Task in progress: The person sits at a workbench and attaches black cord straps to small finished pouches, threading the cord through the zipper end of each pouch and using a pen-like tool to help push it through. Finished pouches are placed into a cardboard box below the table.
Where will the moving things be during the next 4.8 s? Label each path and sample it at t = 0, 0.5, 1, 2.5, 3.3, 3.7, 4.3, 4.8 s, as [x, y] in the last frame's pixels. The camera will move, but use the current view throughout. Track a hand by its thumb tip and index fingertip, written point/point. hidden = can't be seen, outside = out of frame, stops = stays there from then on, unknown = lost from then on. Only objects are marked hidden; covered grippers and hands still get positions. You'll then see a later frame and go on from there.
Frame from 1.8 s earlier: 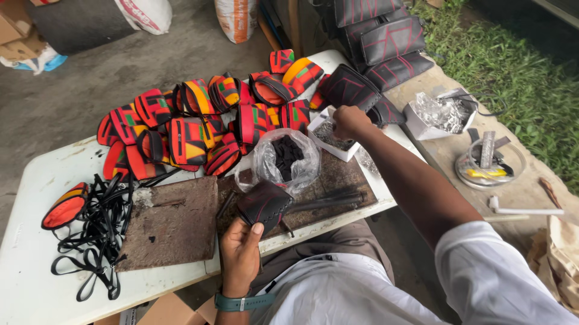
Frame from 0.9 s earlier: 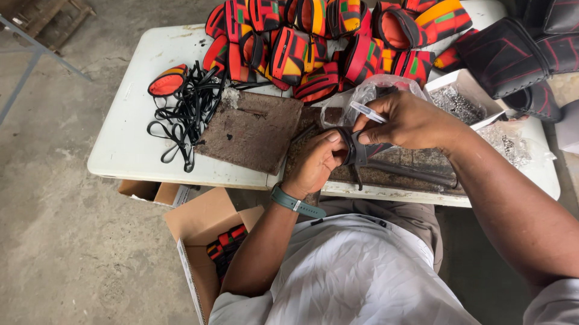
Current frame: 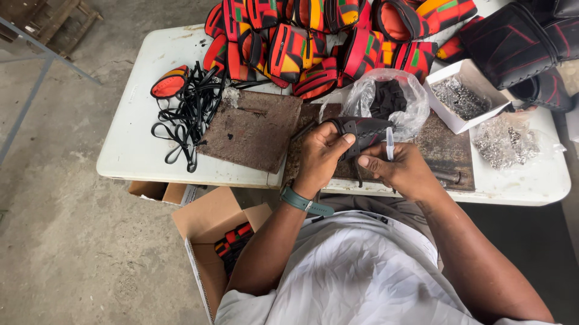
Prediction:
black leather pouch with red stitching: [364, 134] [360, 137] [357, 132] [325, 141] [324, 135] [330, 134] [347, 134] [346, 134]
clear ballpoint pen: [390, 152] [419, 160] [460, 154] [390, 191] [391, 195] [400, 188] [456, 170] [409, 194]
small black leather strip: [350, 134] [344, 140] [341, 132] [345, 153] [345, 153] [353, 147] [362, 145] hidden
left hand: [352, 137]/[353, 132] [348, 142]/[348, 142] [345, 135]/[343, 132] [347, 157]/[346, 156] [349, 157]/[347, 156] [356, 153]/[355, 153] [362, 143]/[358, 146] [361, 141]/[356, 141]
right hand: [361, 160]/[362, 162] [407, 142]/[388, 147] [481, 123]/[429, 143] [359, 164]/[366, 163] [360, 168]/[365, 164] [371, 161]/[378, 158] [396, 154]/[409, 147] [373, 171]/[382, 167]

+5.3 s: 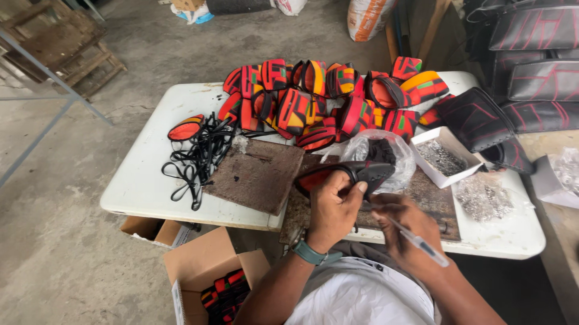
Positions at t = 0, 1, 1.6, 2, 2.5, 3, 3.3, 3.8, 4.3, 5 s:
black leather pouch with red stitching: [348, 176] [336, 174] [320, 191] [302, 206] [300, 209] [293, 212] [292, 205] [297, 203] [306, 204] [313, 271]
clear ballpoint pen: [413, 238] [428, 196] [444, 129] [432, 134] [435, 146] stops
small black leather strip: hidden hidden [432, 143] [428, 150] [423, 159] stops
left hand: [363, 186]/[359, 184] [347, 187]/[341, 188] [307, 196]/[312, 194] [305, 206]/[292, 201] [304, 202]/[295, 203] [294, 207]/[287, 208] [300, 202]/[290, 204] [305, 195]/[294, 195] [312, 186]/[306, 186] [248, 222]/[266, 195]
right hand: [375, 215]/[383, 211] [383, 213]/[386, 206] [438, 161]/[443, 152] [436, 167]/[450, 157] [322, 249]/[322, 212] [304, 249]/[306, 213] [307, 239]/[306, 208] [310, 237]/[307, 211] [316, 242]/[303, 219] [338, 293]/[338, 266]

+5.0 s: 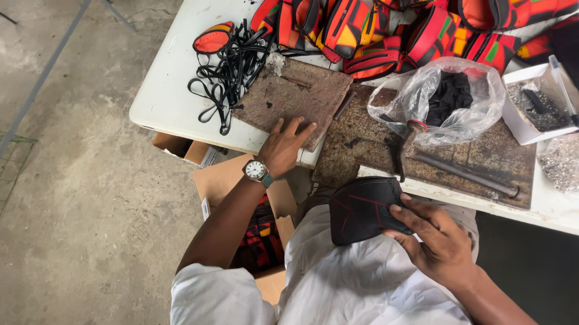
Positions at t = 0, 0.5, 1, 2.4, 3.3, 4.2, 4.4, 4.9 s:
black leather pouch with red stitching: [365, 210] [363, 205] [364, 204] [365, 207] [350, 126] [367, 194] [358, 221] [346, 216]
square brown board: [292, 102] [292, 102] [292, 102] [292, 102] [297, 98] [313, 130] [319, 135] [318, 132]
short dark metal rod: [344, 105] [345, 89] hidden hidden hidden [241, 81] stops
left hand: [291, 150]/[313, 124] [352, 101]/[354, 88] [310, 83]/[317, 69] [252, 93]/[233, 88] [256, 95]/[239, 102] [274, 131]/[264, 118] [277, 132]/[267, 119] [299, 126]/[298, 104]
right hand: [388, 235]/[395, 210] [383, 230]/[390, 202] [385, 227]/[394, 200] [383, 229]/[392, 201] [366, 138]/[381, 116] [393, 220]/[413, 195] [379, 250]/[393, 225] [361, 238]/[368, 212]

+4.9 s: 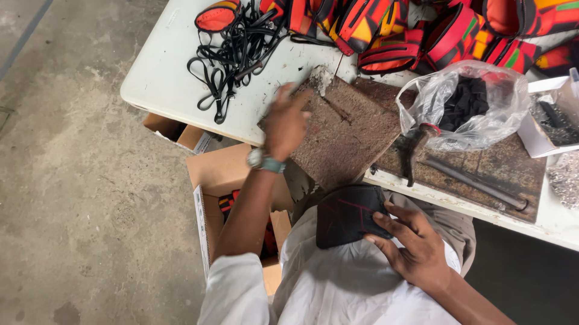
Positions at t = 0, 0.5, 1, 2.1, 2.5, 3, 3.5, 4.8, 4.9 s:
black leather pouch with red stitching: [353, 217] [336, 202] [339, 205] [333, 197] [333, 192] [338, 195] [339, 194] [345, 188] [344, 190]
thin metal punch: [337, 110] [349, 133] [362, 126] [322, 127] [325, 133] [330, 161] [331, 163] [347, 166] [347, 166]
metal hammer: [464, 178] [464, 178] [464, 178] [464, 178] [464, 178] [464, 178] [464, 178] [440, 133] [408, 169]
left hand: [305, 119]/[306, 95] [347, 133]/[353, 128] [353, 129]/[358, 121] [330, 135]/[327, 130] [334, 139]/[328, 134] [335, 170]/[334, 165] [342, 177]/[339, 172] [349, 177]/[345, 170] [347, 175]/[344, 169]
right hand: [368, 240]/[377, 215] [348, 225]/[349, 207] [358, 229]/[365, 212] [352, 227]/[348, 217] [344, 221]/[350, 210] [346, 224]/[350, 211] [346, 223]/[349, 208] [430, 152]/[431, 134] [413, 171]/[405, 152]

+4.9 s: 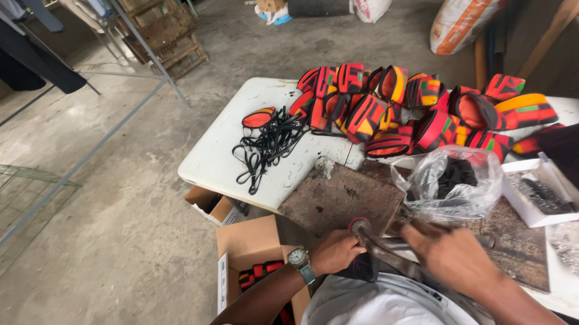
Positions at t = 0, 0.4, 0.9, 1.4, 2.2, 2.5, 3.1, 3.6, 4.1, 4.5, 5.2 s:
thin metal punch: [361, 240] [360, 239] [361, 246] [357, 245] [347, 224] [349, 240] [355, 244] [362, 248] [366, 242] [366, 248] [351, 225]
metal hammer: [416, 244] [534, 212] [466, 248] [468, 256] [468, 256] [468, 256] [468, 256] [464, 254] [554, 236] [483, 256] [488, 259]
left hand: [364, 250]/[361, 245] [364, 253]/[360, 249] [363, 257]/[364, 249] [365, 257]/[358, 251] [355, 230]/[354, 233] [361, 253]/[361, 251] [365, 255]/[361, 251] [371, 256]/[365, 254] [373, 251]/[368, 247] [371, 255]/[372, 251] [360, 230]/[354, 235]
right hand: [423, 247]/[413, 229] [480, 236]/[483, 214] [454, 257]/[445, 234] [366, 299]/[374, 271] [367, 295]/[361, 274] [366, 294]/[361, 275] [369, 297]/[366, 275] [442, 250]/[447, 237] [512, 231]/[523, 205] [464, 258]/[447, 229] [363, 290]/[361, 275]

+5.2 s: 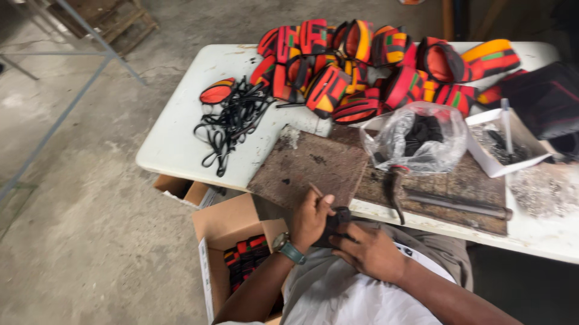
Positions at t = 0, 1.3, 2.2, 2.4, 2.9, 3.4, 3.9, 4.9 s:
black leather pouch with red stitching: [333, 228] [439, 173] [429, 181] [420, 183] [411, 177] [401, 167] stops
thin metal punch: [319, 194] [275, 138] stops
left hand: [331, 197]/[325, 203] [423, 197]/[447, 161] [429, 179]/[416, 158] [419, 180]/[412, 154] [409, 169]/[400, 143] [394, 150]/[389, 142] [396, 152]/[390, 141] [409, 159]/[403, 145]
right hand: [336, 255]/[333, 241] [436, 203]/[453, 188] [547, 192]/[556, 195] [542, 197]/[557, 193] [541, 199]/[546, 194] [557, 194]/[560, 186] [498, 173]/[494, 168] [423, 162]/[436, 153]

